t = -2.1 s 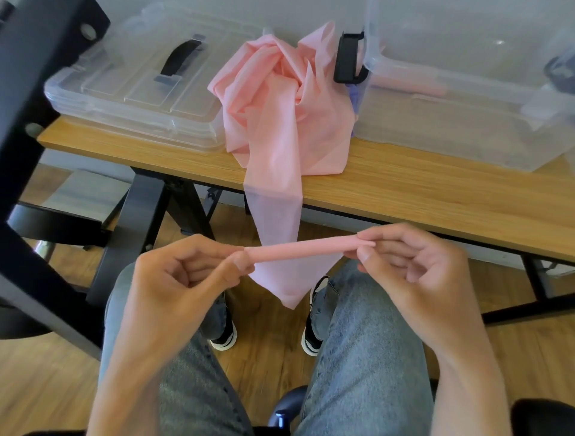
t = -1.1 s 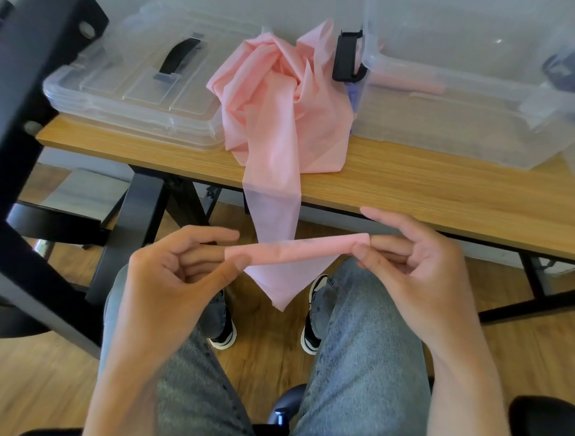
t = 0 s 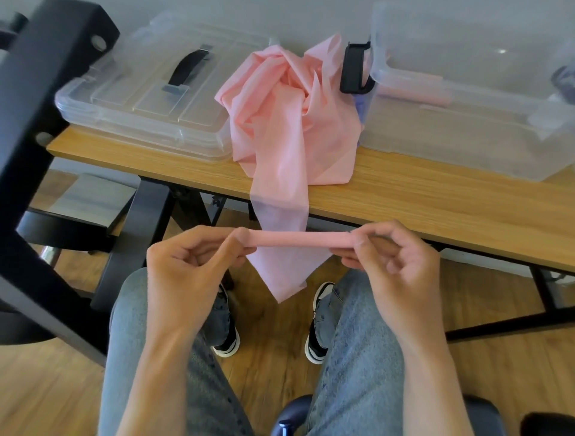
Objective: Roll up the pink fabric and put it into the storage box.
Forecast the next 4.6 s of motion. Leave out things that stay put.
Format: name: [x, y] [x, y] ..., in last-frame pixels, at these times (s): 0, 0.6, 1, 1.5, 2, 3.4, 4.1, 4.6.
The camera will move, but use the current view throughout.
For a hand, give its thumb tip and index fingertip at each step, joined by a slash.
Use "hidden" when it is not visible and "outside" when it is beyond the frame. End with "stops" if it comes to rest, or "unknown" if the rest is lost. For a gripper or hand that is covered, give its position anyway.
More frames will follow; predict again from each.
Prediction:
pink fabric strip: [295, 242] [286, 231] [278, 255] [283, 362] [284, 388] [281, 245] [277, 248] [278, 260]
left hand: [244, 241]/[242, 227] [265, 226]/[256, 201] [258, 251]/[263, 250] [280, 375]/[286, 374] [268, 376]/[274, 376] [217, 252]/[214, 235] [212, 254]/[213, 230] [219, 265]/[223, 237]
right hand: [356, 238]/[353, 236] [305, 218]/[313, 191] [304, 242]/[298, 236] [301, 360]/[288, 348] [306, 373]/[299, 367] [347, 241]/[346, 227] [338, 262]/[340, 244] [340, 271]/[334, 259]

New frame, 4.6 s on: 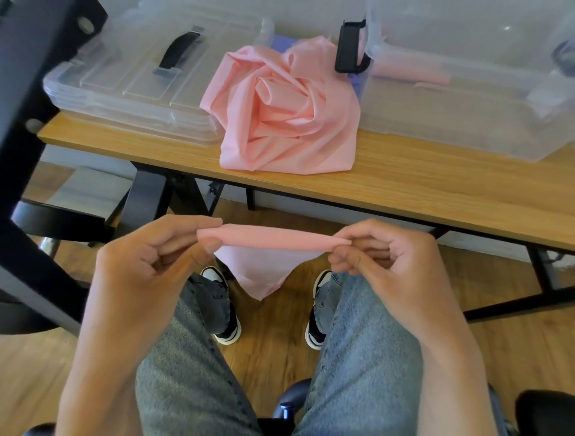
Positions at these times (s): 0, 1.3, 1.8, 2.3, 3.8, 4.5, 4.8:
pink fabric strip: [273, 240] [277, 236] [276, 237] [278, 241] [276, 233] [316, 140] [333, 109]
left hand: [214, 246]/[217, 217] [210, 240]/[205, 211] [216, 247]/[213, 217] [219, 258]/[218, 218] [217, 243]/[210, 204] [187, 139]/[182, 70] [172, 109]/outside
right hand: [336, 250]/[329, 238] [341, 241]/[341, 222] [341, 243]/[336, 229] [339, 250]/[340, 214] [344, 239]/[343, 214] [446, 161]/[435, 135] [473, 119]/[498, 16]

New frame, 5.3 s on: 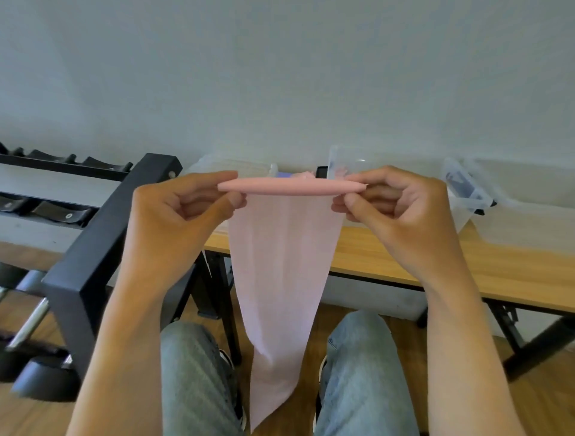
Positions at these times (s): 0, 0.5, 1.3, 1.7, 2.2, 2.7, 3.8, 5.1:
pink fabric strip: [291, 193] [279, 252] [272, 282] [277, 282] stops
left hand: [233, 195]/[232, 171] [235, 255]/[238, 234] [239, 289]/[237, 269] [244, 291]/[243, 274] [243, 292]/[242, 274] [242, 292]/[241, 275] [246, 292]/[243, 267] [246, 290]/[245, 275]
right hand: [349, 198]/[345, 184] [322, 253]/[316, 237] [312, 287]/[310, 268] [314, 287]/[312, 275] [316, 283]/[314, 271] [315, 281]/[313, 274] [318, 286]/[316, 267] [318, 287]/[316, 277]

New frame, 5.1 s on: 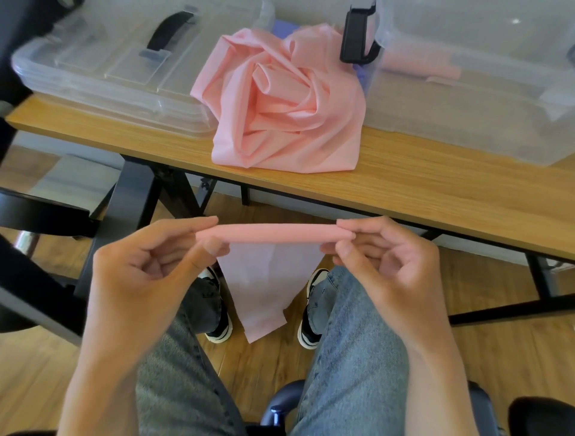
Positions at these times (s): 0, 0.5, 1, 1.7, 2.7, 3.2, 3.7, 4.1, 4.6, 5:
pink fabric strip: [276, 236] [279, 242] [283, 240] [288, 241] [279, 237] [283, 234] [286, 240] stops
left hand: [211, 249]/[209, 219] [219, 259]/[220, 226] [221, 262]/[219, 229] [219, 258]/[222, 235] [215, 253]/[209, 217] [222, 251]/[217, 225] [222, 261]/[222, 227] [216, 253]/[216, 225] [221, 260]/[223, 222] [224, 256]/[223, 229]
right hand: [342, 246]/[340, 227] [344, 244]/[339, 224] [349, 238]/[345, 213] [353, 237]/[349, 224] [346, 246]/[346, 215] [349, 243]/[348, 224] [351, 246]/[351, 221] [350, 248]/[349, 224] [350, 248]/[351, 224] [349, 248]/[349, 232]

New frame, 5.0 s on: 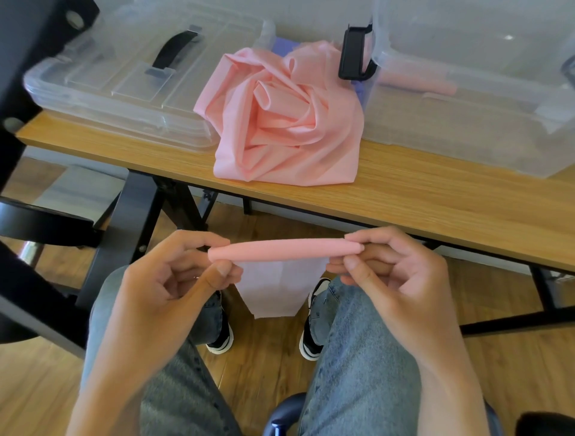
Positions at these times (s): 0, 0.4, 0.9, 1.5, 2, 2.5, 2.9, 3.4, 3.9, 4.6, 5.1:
pink fabric strip: [285, 252] [284, 253] [284, 251] [288, 257] [283, 252] [282, 253] [280, 255] [277, 255] stops
left hand: [225, 269]/[224, 242] [221, 273]/[215, 226] [224, 269]/[225, 243] [229, 278]/[231, 251] [221, 274]/[214, 224] [213, 263]/[215, 240] [220, 274]/[222, 240] [219, 268]/[219, 241] [224, 276]/[222, 248] [216, 276]/[218, 245] [214, 272]/[210, 237]
right hand: [348, 261]/[348, 245] [351, 257]/[351, 226] [352, 257]/[350, 239] [351, 255]/[350, 243] [346, 260]/[350, 224] [343, 259]/[346, 240] [341, 265]/[340, 237] [343, 255]/[339, 245] [338, 261]/[333, 246] [337, 266]/[333, 247] [338, 264]/[335, 238]

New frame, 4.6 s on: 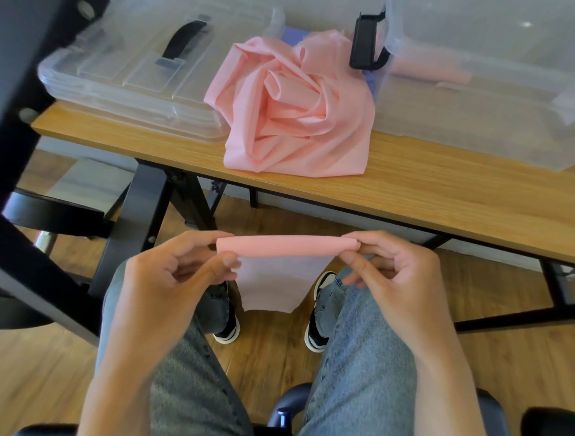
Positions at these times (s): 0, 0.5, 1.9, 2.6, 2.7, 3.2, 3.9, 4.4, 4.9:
left hand: [227, 265]/[228, 234] [224, 260]/[221, 227] [228, 264]/[226, 232] [230, 267]/[231, 236] [230, 264]/[228, 233] [228, 267]/[232, 231] [227, 269]/[230, 223] [224, 258]/[226, 231] [230, 268]/[231, 236]

